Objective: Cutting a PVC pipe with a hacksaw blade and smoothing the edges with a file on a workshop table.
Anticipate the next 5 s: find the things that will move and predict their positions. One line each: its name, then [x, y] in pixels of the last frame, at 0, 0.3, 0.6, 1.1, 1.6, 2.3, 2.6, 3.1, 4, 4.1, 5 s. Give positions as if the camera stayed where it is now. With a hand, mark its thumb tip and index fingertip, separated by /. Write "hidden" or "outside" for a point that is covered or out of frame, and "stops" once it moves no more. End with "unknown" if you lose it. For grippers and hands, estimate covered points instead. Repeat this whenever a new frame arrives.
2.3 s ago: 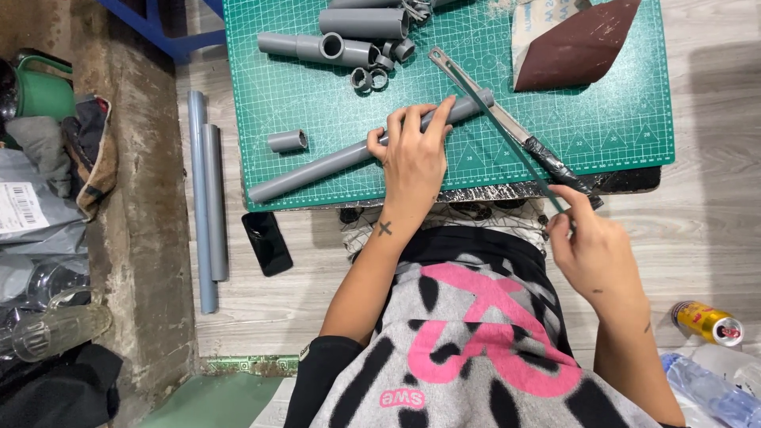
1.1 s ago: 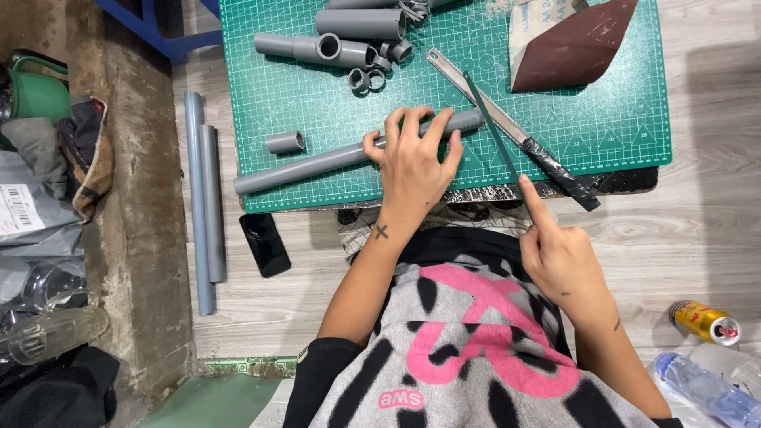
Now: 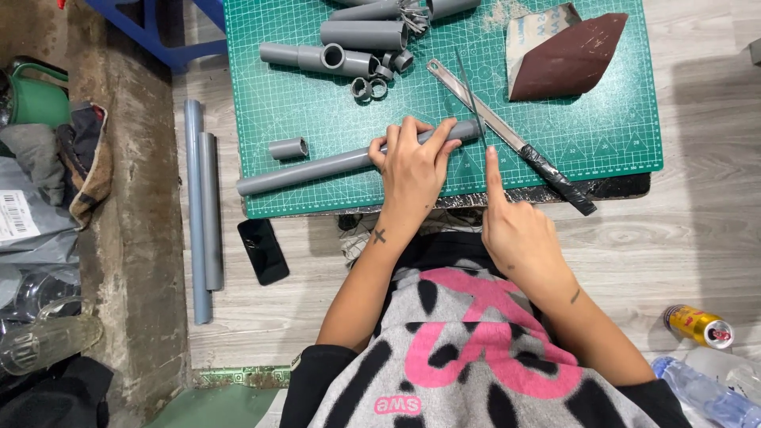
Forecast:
green hacksaw blade: [478, 119] [477, 109] [501, 175] [479, 116] [479, 113] [477, 106] [488, 142] [492, 157] [482, 119] [479, 106] [493, 150]
right hand: [498, 212]/[488, 149] [492, 203]/[488, 139] [516, 272]/[514, 204] [497, 205]/[488, 143] [493, 202]/[484, 143] [492, 196]/[486, 136] [505, 226]/[494, 164] [510, 244]/[499, 184] [499, 205]/[488, 144] [493, 188]/[485, 125] [510, 240]/[499, 178]

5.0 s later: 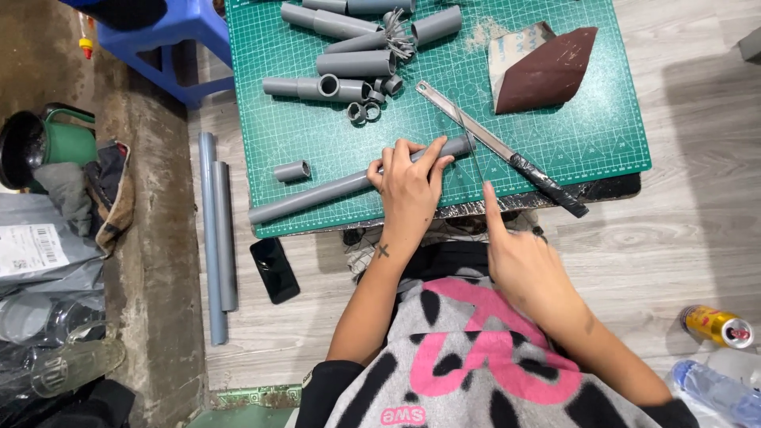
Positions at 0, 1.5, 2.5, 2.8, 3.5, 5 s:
long gray PVC pipe: [361, 181] [358, 181] [263, 247] [277, 249] [287, 246] [256, 206]
green hacksaw blade: [477, 160] [526, 72] [682, 84] [671, 83] [688, 71] [558, 108]
metal file with black taped handle: [501, 147] [501, 147] [501, 147] [501, 147] [501, 147] [517, 141]
small table topped with green cutting mat: [433, 88] [433, 88] [437, 91] [436, 89] [435, 75] [420, 67]
short gray PVC pipe piece: [291, 171] [291, 171] [291, 171] [291, 171] [291, 171] [304, 121]
left hand: [451, 158]/[442, 143] [445, 166]/[438, 141] [221, 177]/[228, 186] [243, 179]/[252, 202] [246, 173]/[256, 196] [310, 132]/[284, 120]
right hand: [500, 244]/[486, 186] [548, 177]/[548, 111] [662, 161]/[651, 163] [655, 162]/[641, 165] [674, 148]/[660, 157] [577, 183]/[605, 183]

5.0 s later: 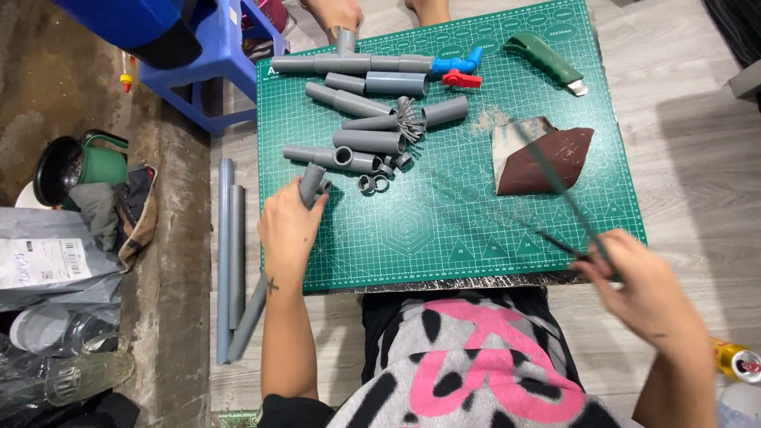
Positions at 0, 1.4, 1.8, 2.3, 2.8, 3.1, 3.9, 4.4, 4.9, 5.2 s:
long gray PVC pipe: [272, 264] [399, 192] [407, 210] [402, 204] [423, 214] stops
green hacksaw blade: [564, 196] [418, 99] [420, 118] [434, 107] [453, 101] [440, 106] [437, 107] [458, 99] [464, 97] [444, 104]
metal file with black taped handle: [523, 224] [560, 104] stops
left hand: [327, 197]/[305, 184] [424, 122]/[423, 129] [419, 149]/[425, 141] [393, 142]/[397, 135] [429, 158]/[432, 150] [431, 159]/[433, 151] stops
right hand: [579, 270]/[606, 276] [484, 74]/[484, 70] [492, 99]/[499, 92] [505, 85]/[510, 86] [518, 85]/[519, 82] [510, 83]/[516, 88] [507, 90]/[513, 89] [516, 75]/[525, 85] [529, 72]/[533, 82] [512, 81]/[513, 95]

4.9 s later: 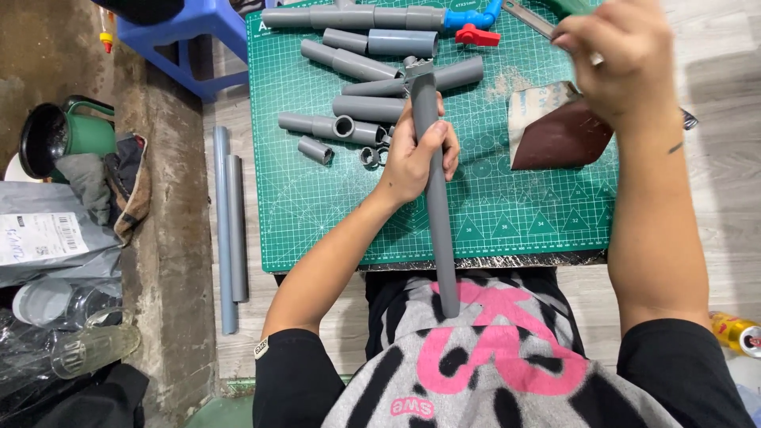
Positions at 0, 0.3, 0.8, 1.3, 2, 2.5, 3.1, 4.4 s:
green hacksaw blade: [482, 56] [458, 64] [436, 74] [432, 74] [392, 87] [440, 66] [437, 66] [424, 69]
right hand: [559, 24]/[563, 37] [538, 36]/[538, 53] [523, 47]/[498, 51] [524, 47]/[486, 49] [463, 51]/[477, 63] [495, 38]/[505, 52] [491, 45]/[497, 57] [487, 43]/[488, 52]

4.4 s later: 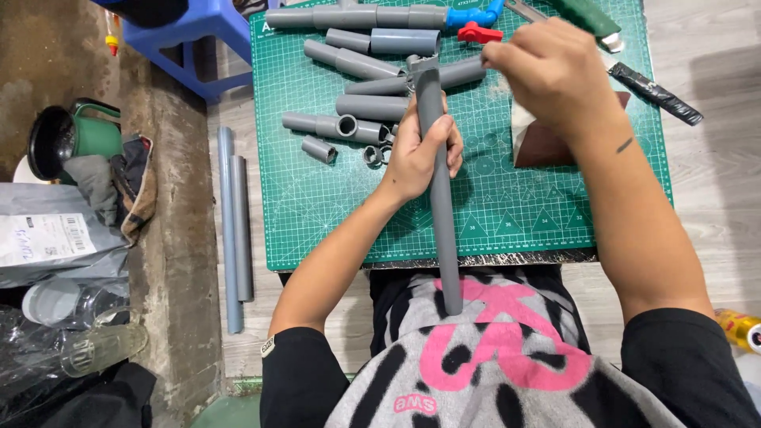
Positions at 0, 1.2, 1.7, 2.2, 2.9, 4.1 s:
green hacksaw blade: [428, 70] [470, 49] [476, 50] [461, 56] [438, 65] [436, 65]
left hand: [452, 118]/[450, 114] [442, 115]/[444, 114] [447, 115]/[449, 113] [437, 111]/[437, 110] [446, 116]/[445, 115] [451, 114]/[451, 114]
right hand: [491, 43]/[492, 53] [549, 18]/[529, 35] [538, 16]/[532, 33] unknown

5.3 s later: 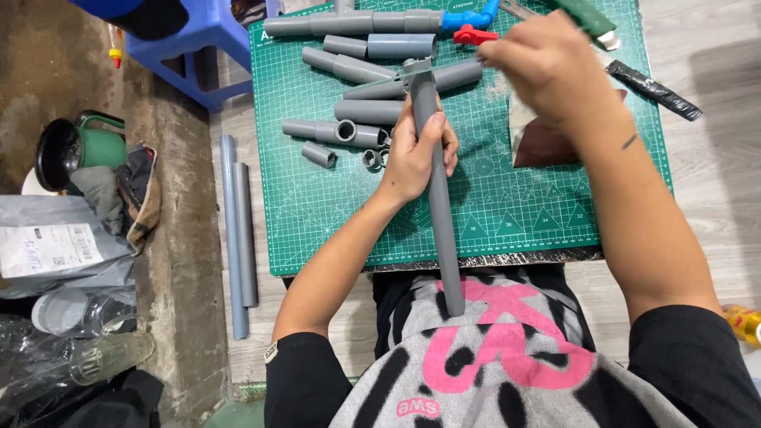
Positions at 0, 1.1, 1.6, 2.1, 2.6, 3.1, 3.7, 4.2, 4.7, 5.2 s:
green hacksaw blade: [428, 69] [431, 68] [432, 68] [449, 57] [451, 56] [433, 64] [454, 54] [450, 54] [428, 69] [414, 78]
left hand: [443, 114]/[443, 115] [452, 114]/[451, 113] [451, 116]/[449, 116] [448, 116]/[446, 115] [446, 114]/[444, 113] [446, 112]/[445, 111] [447, 114]/[445, 112] [443, 114]/[441, 112] [446, 113]/[445, 114] [460, 118]/[457, 117]
right hand: [501, 45]/[492, 50] [500, 48]/[489, 53] [506, 45]/[493, 49] [512, 37]/[501, 41] [519, 37]/[502, 38] [502, 46]/[494, 47] [518, 36]/[508, 33] [522, 32]/[508, 35] [496, 49]/[487, 49] [490, 60]/[475, 60]

